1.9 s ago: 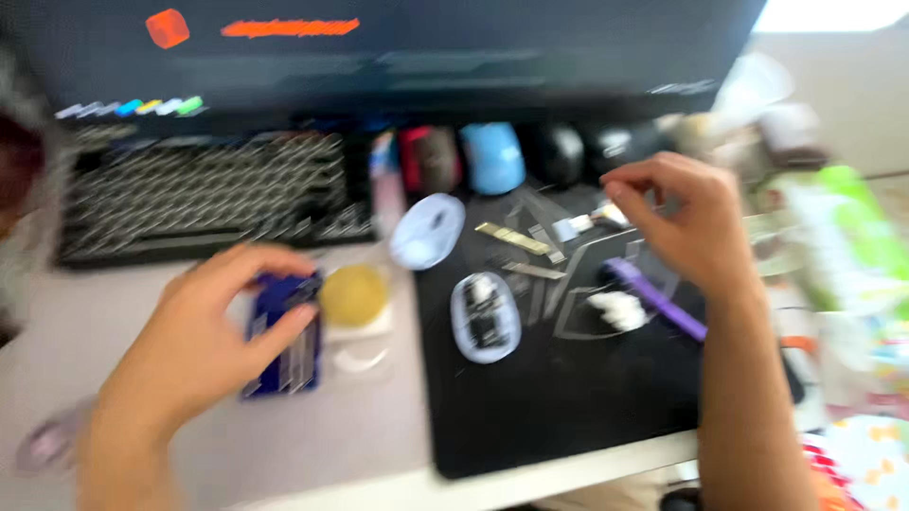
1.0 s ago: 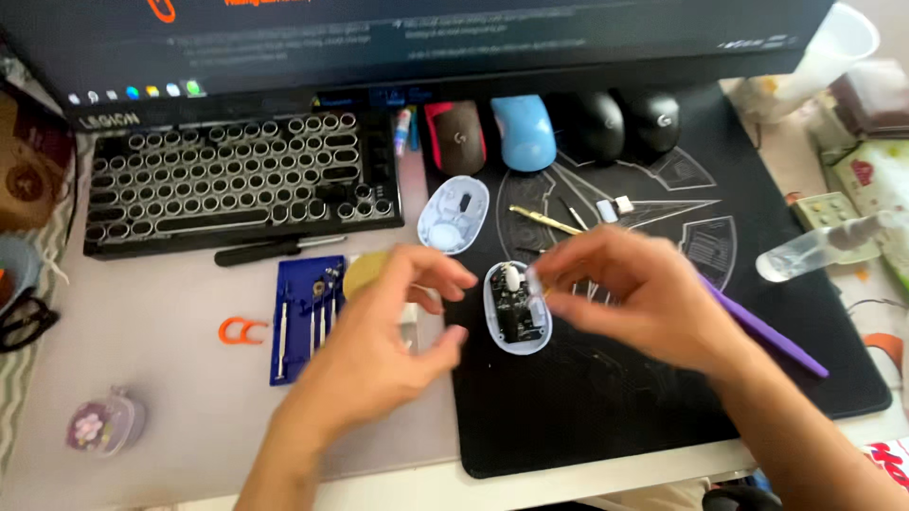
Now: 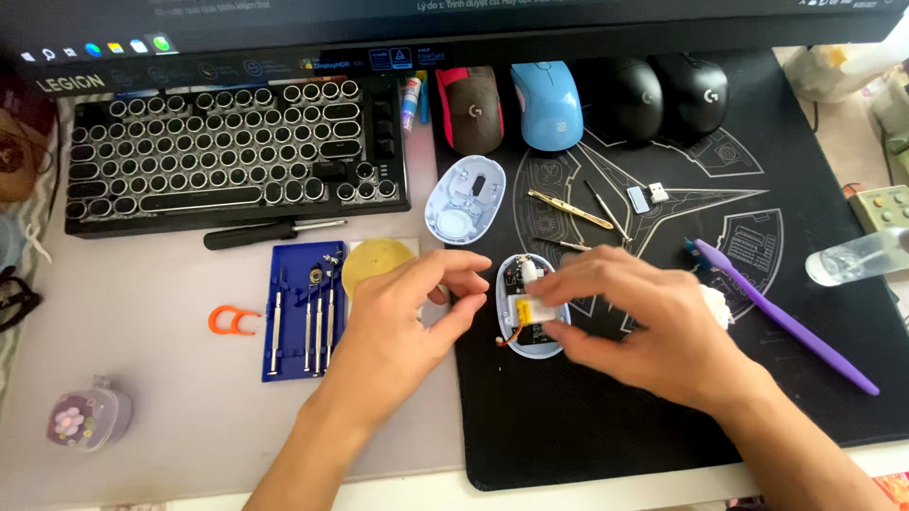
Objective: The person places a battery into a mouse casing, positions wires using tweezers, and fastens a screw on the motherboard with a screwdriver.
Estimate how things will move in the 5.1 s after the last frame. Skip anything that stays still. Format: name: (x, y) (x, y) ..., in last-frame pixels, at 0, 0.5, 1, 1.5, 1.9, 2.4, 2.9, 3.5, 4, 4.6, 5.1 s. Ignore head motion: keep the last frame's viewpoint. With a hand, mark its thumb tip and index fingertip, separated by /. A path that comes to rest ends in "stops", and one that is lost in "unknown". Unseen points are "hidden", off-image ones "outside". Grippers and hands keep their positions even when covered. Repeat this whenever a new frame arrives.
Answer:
light blue mouse base with circuit board: (533, 307) (533, 307) (533, 307) (534, 304) (534, 311) (533, 312) (533, 313) (533, 322) (535, 337) (544, 342) (544, 344)
silver battery with yellow tape and wires: (535, 309) (527, 311) (536, 303) (569, 258) (531, 304) (532, 305) (532, 308) (532, 316) (534, 331) (550, 338) (550, 343)
left hand: (478, 301)/(489, 269) (491, 324)/(507, 278) (487, 308)/(502, 266) (531, 352)/(522, 252) (534, 369)/(525, 247) (537, 367)/(521, 305) (538, 368)/(522, 310) (537, 379)/(521, 311) (546, 398)/(535, 270) (545, 388)/(517, 322) (539, 379)/(534, 284)
right hand: (546, 325)/(547, 307) (541, 326)/(541, 309) (551, 322)/(564, 287) (585, 280)/(597, 254) (548, 319)/(549, 299) (549, 318)/(546, 313) (556, 318)/(546, 320) (585, 321)/(576, 300) (565, 357)/(582, 327) (556, 366)/(556, 320) (545, 370)/(542, 333)

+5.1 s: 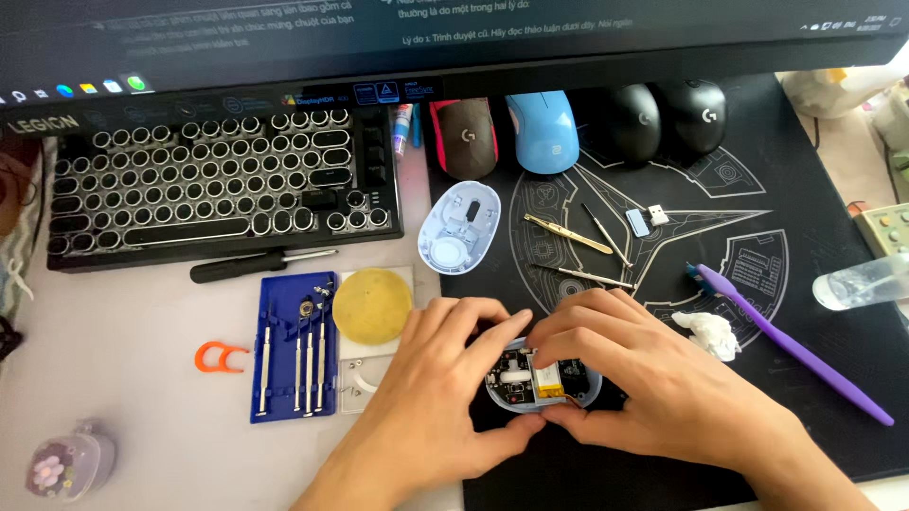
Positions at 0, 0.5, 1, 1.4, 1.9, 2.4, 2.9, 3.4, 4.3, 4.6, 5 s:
light blue mouse base with circuit board: (543, 376) (544, 369) (507, 334) (525, 326) (535, 320) (524, 320) (521, 321) (528, 325) (536, 341) (551, 343) (558, 346)
silver battery with yellow tape and wires: (548, 379) (603, 332) (573, 328) (561, 329) (548, 323) (535, 320) (530, 323) (539, 329) (540, 355) (547, 354) (558, 353)
left hand: (537, 417)/(530, 315) (546, 417)/(554, 298) (542, 359)/(525, 300) (557, 367)/(515, 264) (541, 356)/(518, 263) (520, 326)/(506, 266) (519, 328)/(504, 265) (530, 336)/(522, 267) (553, 373)/(519, 333) (561, 369)/(543, 331) (563, 371)/(544, 332)
right hand: (543, 407)/(539, 370) (608, 369)/(592, 303) (592, 337)/(564, 312) (583, 339)/(561, 322) (570, 336)/(552, 309) (561, 330)/(559, 303) (573, 327)/(566, 306) (572, 334)/(556, 306) (561, 363)/(570, 322) (564, 360)/(574, 316) (572, 364)/(579, 329)

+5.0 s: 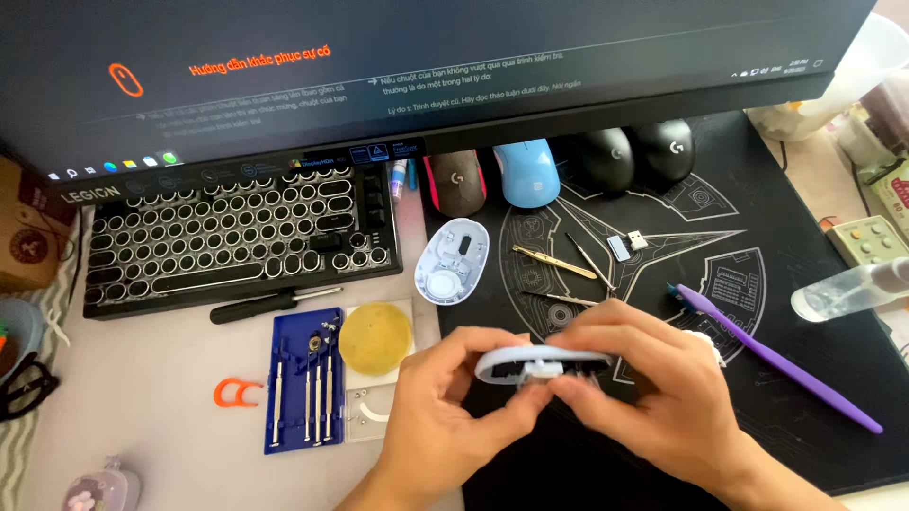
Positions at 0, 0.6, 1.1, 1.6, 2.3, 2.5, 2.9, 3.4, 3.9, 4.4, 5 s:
light blue mouse base with circuit board: (541, 365) (539, 366) (516, 360) (505, 355) (522, 364) (516, 357) (519, 364) stops
silver battery with yellow tape and wires: (541, 372) (536, 372) (506, 352) (491, 345) (518, 374) (511, 367) (513, 371) (514, 374) (518, 376) (520, 379) hidden
left hand: (547, 389)/(528, 353) (547, 384)/(535, 352) (516, 363)/(508, 340) (500, 351)/(496, 338) (532, 378)/(528, 345) (523, 370)/(517, 342) (526, 374)/(526, 347) (529, 377)/(534, 348) (533, 379)/(538, 350) (538, 384)/(539, 371) (524, 379)/(536, 347)
right hand: (553, 381)/(558, 348) (553, 375)/(544, 347) (559, 433)/(549, 313) (538, 405)/(548, 346) (566, 344)/(565, 327) (569, 346)/(566, 327) (568, 342)/(563, 333) (562, 347)/(563, 340) (566, 345)/(564, 343) (562, 345)/(561, 343) (577, 366)/(572, 369)

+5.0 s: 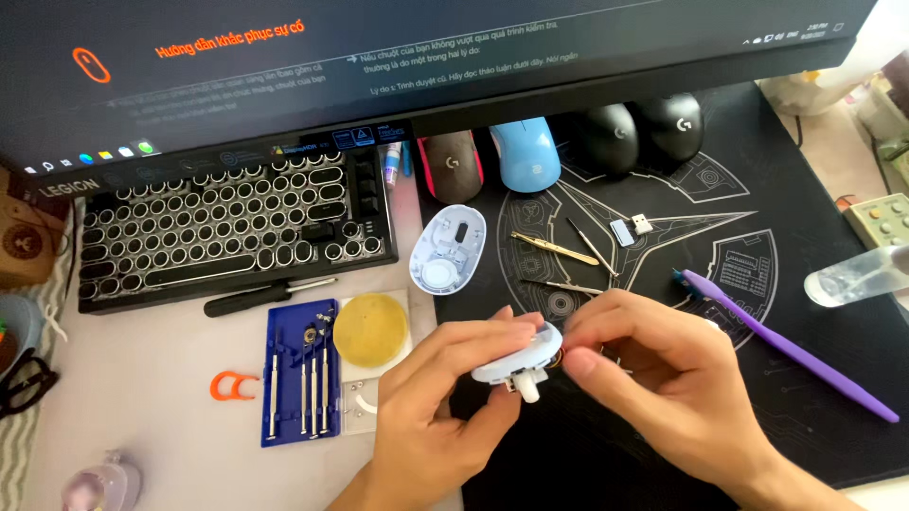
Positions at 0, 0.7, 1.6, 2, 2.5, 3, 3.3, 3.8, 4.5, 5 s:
light blue mouse base with circuit board: (517, 358) (522, 358) (537, 356) (532, 349) (536, 352) (538, 352) (499, 334) (508, 354) stops
silver battery with yellow tape and wires: hidden hidden hidden hidden hidden hidden (503, 339) (507, 363) (507, 356) (513, 362)
gold tweezers: (555, 248) (555, 248) (555, 248) (555, 248) (555, 248) (555, 248) (555, 248) (566, 275) (589, 331) (581, 337)
left hand: (516, 372)/(528, 340) (530, 381)/(527, 343) (535, 371)/(534, 361) (536, 367)/(532, 346) (534, 370)/(538, 354) (535, 366)/(542, 348) (501, 354)/(471, 289) (502, 368)/(471, 309) (498, 362)/(468, 304) (506, 369)/(475, 314)
right hand: (572, 358)/(568, 361) (566, 361)/(563, 350) (572, 343)/(569, 354) (574, 338)/(572, 349) (570, 338)/(568, 354) (575, 349)/(601, 372) (591, 278)/(594, 288) (565, 240)/(557, 236) (570, 336)/(570, 328) (557, 340)/(554, 326)

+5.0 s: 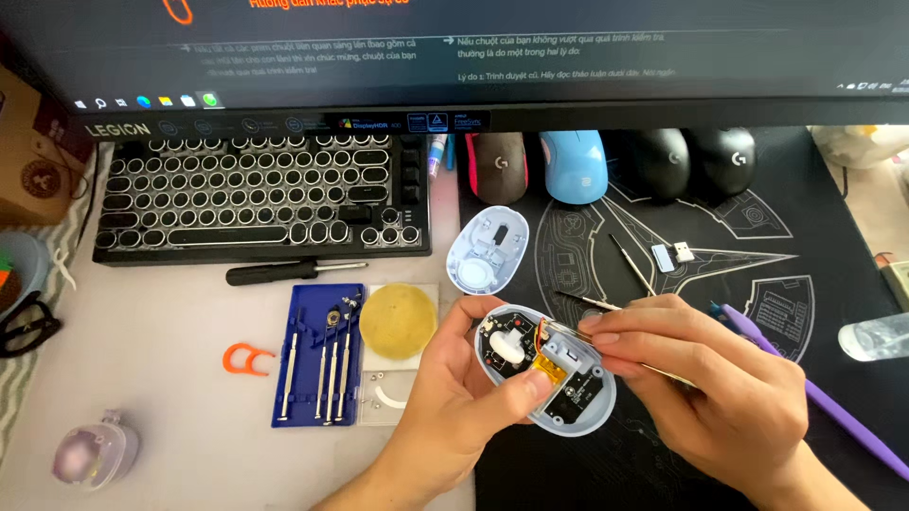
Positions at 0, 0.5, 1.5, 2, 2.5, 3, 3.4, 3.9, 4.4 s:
light blue mouse base with circuit board: (544, 369) (544, 369) (544, 369) (543, 365) (544, 362) (541, 361) (543, 364) (514, 331) (507, 347)
silver battery with yellow tape and wires: (545, 373) (546, 372) (547, 374) (549, 371) (550, 369) (552, 370) (552, 371) (531, 339) hidden
gold tweezers: (625, 358) (626, 358) (622, 355) (621, 353) (619, 349) (621, 355) (627, 357) (643, 344) (597, 387)
left hand: (541, 380)/(508, 319) (543, 381)/(510, 323) (547, 382)/(511, 322) (547, 379)/(509, 327) (548, 377)/(509, 322) (552, 381)/(539, 326) (553, 380)/(540, 326) (531, 349)/(519, 309) (527, 354)/(508, 301)
right hand: (608, 358)/(608, 344) (608, 360)/(602, 348) (604, 355)/(603, 345) (603, 352)/(610, 346) (609, 351)/(608, 344) (612, 353)/(607, 348) (615, 356)/(607, 348) (633, 343)/(629, 341) (582, 384)/(582, 362)

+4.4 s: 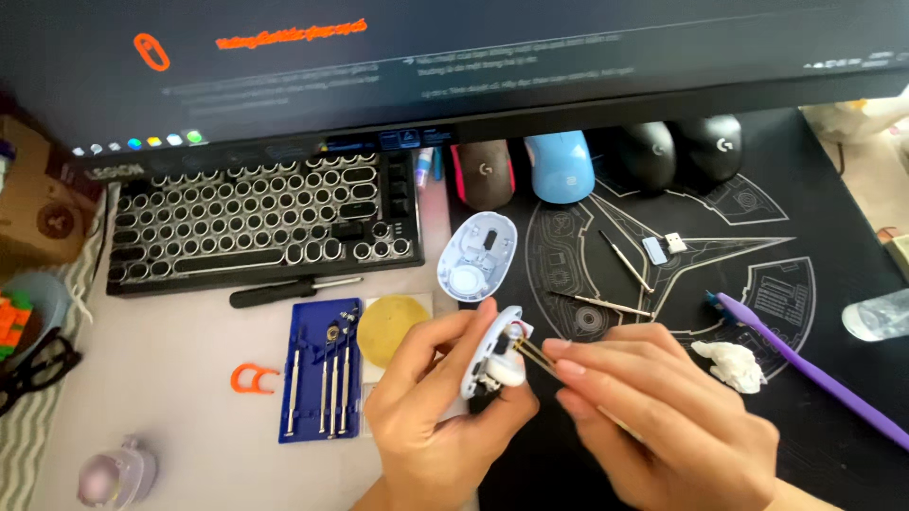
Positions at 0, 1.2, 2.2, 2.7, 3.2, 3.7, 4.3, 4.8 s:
light blue mouse base with circuit board: (493, 353) (503, 354) (507, 339) (527, 360) (528, 365) stops
silver battery with yellow tape and wires: hidden hidden (504, 353) (513, 363) (516, 370) (518, 374) stops
gold tweezers: (579, 389) (588, 364) (658, 309) (637, 341) (633, 339) (634, 346) (646, 329) (643, 328)
left hand: (515, 359)/(489, 308) (517, 357)/(509, 315) (504, 359)/(486, 298) (517, 358)/(539, 317) (522, 370)/(537, 321) (528, 376)/(542, 328) stops
right hand: (564, 386)/(560, 365) (589, 360)/(573, 353) (664, 313)/(638, 300) (639, 333)/(616, 334) (636, 331)/(620, 343) (642, 343)/(621, 346) (647, 326)/(629, 334) (644, 327)/(628, 335)

